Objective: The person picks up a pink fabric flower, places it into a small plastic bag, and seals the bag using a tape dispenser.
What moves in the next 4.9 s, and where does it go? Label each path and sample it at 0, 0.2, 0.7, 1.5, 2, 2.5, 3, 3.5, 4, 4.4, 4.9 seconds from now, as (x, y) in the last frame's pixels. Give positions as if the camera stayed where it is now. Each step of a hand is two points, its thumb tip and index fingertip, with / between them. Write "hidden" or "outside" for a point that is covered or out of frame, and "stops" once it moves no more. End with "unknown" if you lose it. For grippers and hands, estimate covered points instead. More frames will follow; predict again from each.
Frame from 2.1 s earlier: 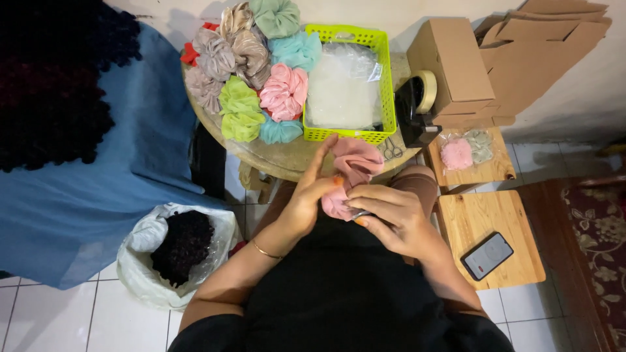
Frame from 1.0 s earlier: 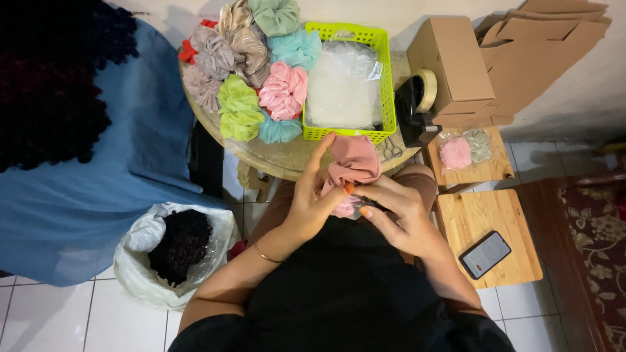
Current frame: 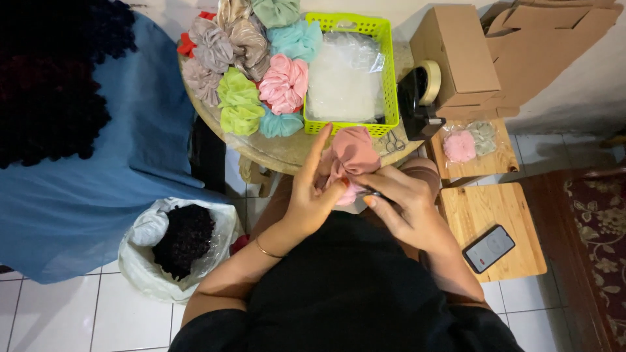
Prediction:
dusty pink fabric scrunchie: (350, 163) (350, 163) (351, 168) (352, 169) (352, 167) (350, 165) (350, 167) (355, 173) (356, 176) (355, 164) (354, 168)
small black thread snips: (374, 195) (376, 187) (382, 187) (384, 199) (377, 207) (378, 198) (375, 199) (383, 194) (373, 201) (364, 206) (375, 213)
left hand: (347, 179)/(329, 118) (347, 186)/(336, 121) (343, 185)/(333, 127) (344, 196)/(337, 136) (350, 182)/(337, 124) (348, 188)/(334, 132) (346, 183)/(333, 129) (348, 195)/(336, 136) (352, 195)/(344, 132) (345, 198)/(335, 126) (349, 199)/(341, 134)
right hand: (368, 193)/(357, 179) (368, 186)/(358, 169) (370, 191)/(369, 171) (380, 203)/(373, 182) (370, 211)/(359, 197) (371, 201)/(364, 182) (371, 202)/(361, 184) (378, 196)/(368, 180) (369, 188)/(363, 179) (363, 207)/(353, 191) (371, 218)/(362, 198)

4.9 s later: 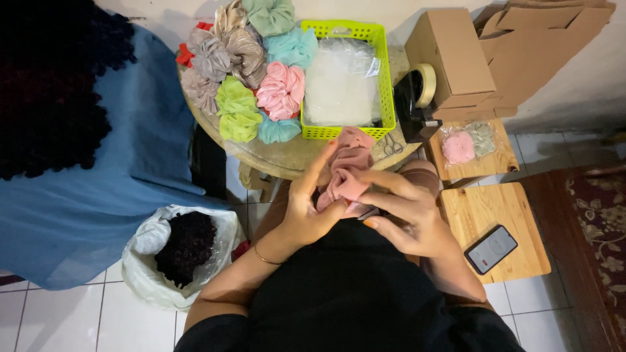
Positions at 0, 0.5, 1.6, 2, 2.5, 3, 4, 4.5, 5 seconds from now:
small black thread snips: (370, 213) (376, 224) (367, 195) (371, 191) (376, 194) (365, 214) (380, 187) (363, 199) (367, 191)
left hand: (344, 200)/(333, 136) (349, 188)/(332, 129) (345, 195)/(334, 129) (347, 192)/(334, 128) (344, 192)/(328, 131) (341, 183)/(324, 131) stops
right hand: (366, 218)/(356, 199) (369, 228)/(360, 211) (360, 194)/(355, 184) (365, 188)/(357, 179) (372, 195)/(367, 179) (356, 214)/(348, 202) (371, 189)/(367, 178) (357, 201)/(351, 185) (361, 193)/(354, 181)

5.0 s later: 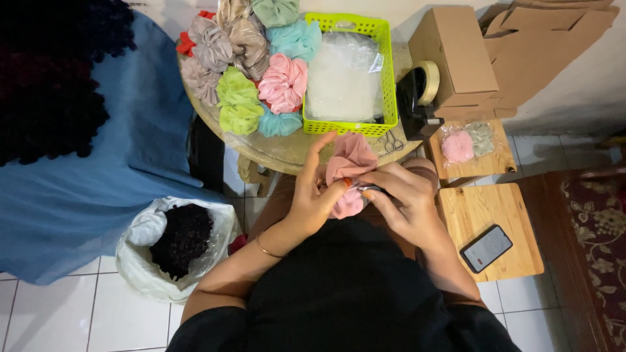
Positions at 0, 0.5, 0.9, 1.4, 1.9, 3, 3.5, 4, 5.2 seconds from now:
dusty pink fabric scrunchie: (349, 170) (345, 161) (341, 159) (341, 156) (347, 165) (348, 169) (345, 166) (346, 157) (327, 157)
small black thread snips: (372, 189) (362, 209) (369, 194) (365, 190) (379, 195) (363, 183) (364, 197) (373, 207) (379, 165)
left hand: (347, 184)/(333, 129) (343, 195)/(326, 133) (341, 179)/(328, 126) (352, 184)/(339, 137) (345, 183)/(328, 129) (347, 189)/(334, 131) (347, 191)/(330, 128) (344, 177)/(327, 118) (323, 168)/(311, 118)
right hand: (365, 191)/(359, 179) (361, 210)/(352, 197) (364, 197)/(355, 183) (357, 188)/(355, 175) (376, 196)/(371, 179) (361, 183)/(356, 176) (362, 196)/(354, 190) (372, 207)/(361, 202) (381, 169)/(370, 130)

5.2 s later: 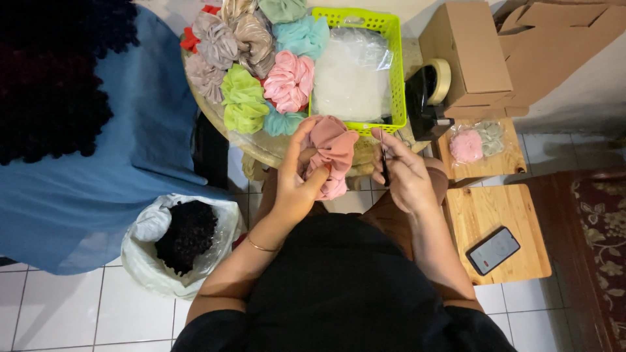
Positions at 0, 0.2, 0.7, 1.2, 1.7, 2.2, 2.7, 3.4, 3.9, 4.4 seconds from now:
dusty pink fabric scrunchie: (331, 156) (331, 154) (342, 159) (341, 160) (339, 141) (339, 140) (339, 139) (339, 135) (345, 159) (355, 154)
small black thread snips: (384, 164) (388, 164) (364, 175) (363, 172) (374, 168) (369, 183) (365, 165) (361, 170) (392, 191) (398, 196)
left hand: (327, 167)/(315, 116) (331, 168)/(318, 118) (339, 174)/(331, 116) (340, 174)/(331, 117) (336, 159)/(325, 104) (330, 149)/(319, 99) (342, 157)/(326, 100) (339, 160)/(318, 99) (344, 167)/(328, 113) (354, 174)/(341, 110)
right hand: (387, 167)/(376, 128) (394, 166)/(381, 132) (349, 181)/(353, 158) (353, 173)/(355, 157) (363, 166)/(359, 155) (355, 188)/(350, 170) (361, 167)/(359, 149) (359, 171)/(348, 159) (378, 195)/(373, 174) (385, 198)/(383, 175)

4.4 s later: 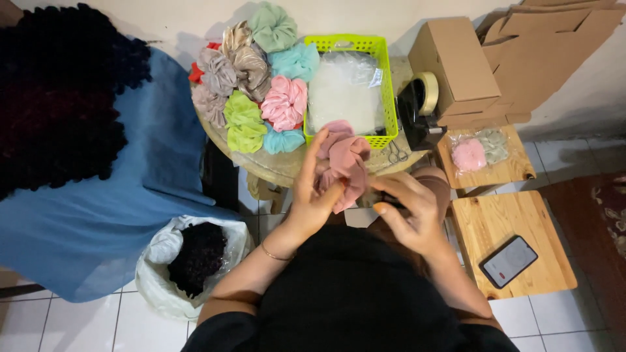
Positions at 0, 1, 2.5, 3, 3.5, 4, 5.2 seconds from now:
dusty pink fabric scrunchie: (343, 164) (333, 172) stops
small black thread snips: (386, 200) (348, 210) (345, 211) (354, 190) (369, 194) (351, 208) (357, 187)
left hand: (344, 183)/(327, 125) (321, 182)/(316, 131) (328, 179)/(313, 137) (337, 185)/(319, 129) (330, 189)/(316, 136) (330, 181)/(308, 132) (334, 194)/(313, 137)
right hand: (374, 203)/(371, 182) (337, 214)/(332, 196) (344, 213)/(336, 197) (357, 190)/(348, 177) (359, 198)/(351, 179) (346, 209)/(336, 190) (353, 186)/(344, 172)

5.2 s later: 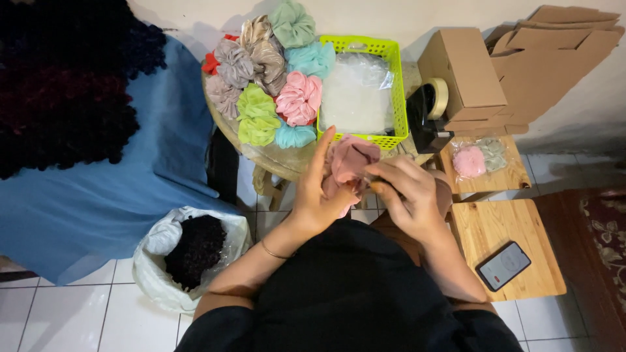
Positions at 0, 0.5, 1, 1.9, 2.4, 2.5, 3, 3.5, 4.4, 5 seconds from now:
dusty pink fabric scrunchie: (350, 167) (352, 177) (347, 173) (349, 164) (342, 160) (344, 161) (347, 162) (347, 167) (347, 156) (375, 151)
small black thread snips: (376, 181) (360, 203) (377, 195) (369, 201) (362, 186) (363, 184) (373, 187) (380, 188) (400, 178) (414, 163)
left hand: (350, 188)/(334, 130) (336, 170)/(330, 130) (349, 180)/(333, 127) (340, 185)/(329, 130) (353, 179)/(335, 122) (354, 180)/(333, 123) (347, 182)/(331, 122) (346, 174)/(326, 126) (349, 168)/(326, 121) (373, 177)/(385, 135)
right hand: (371, 179)/(363, 166) (361, 206)/(349, 189) (377, 193)/(367, 175) (374, 201)/(359, 184) (364, 189)/(358, 175) (368, 188)/(361, 176) (372, 187)/(358, 171) (380, 192)/(363, 176) (378, 178)/(373, 164) (381, 160)/(396, 156)

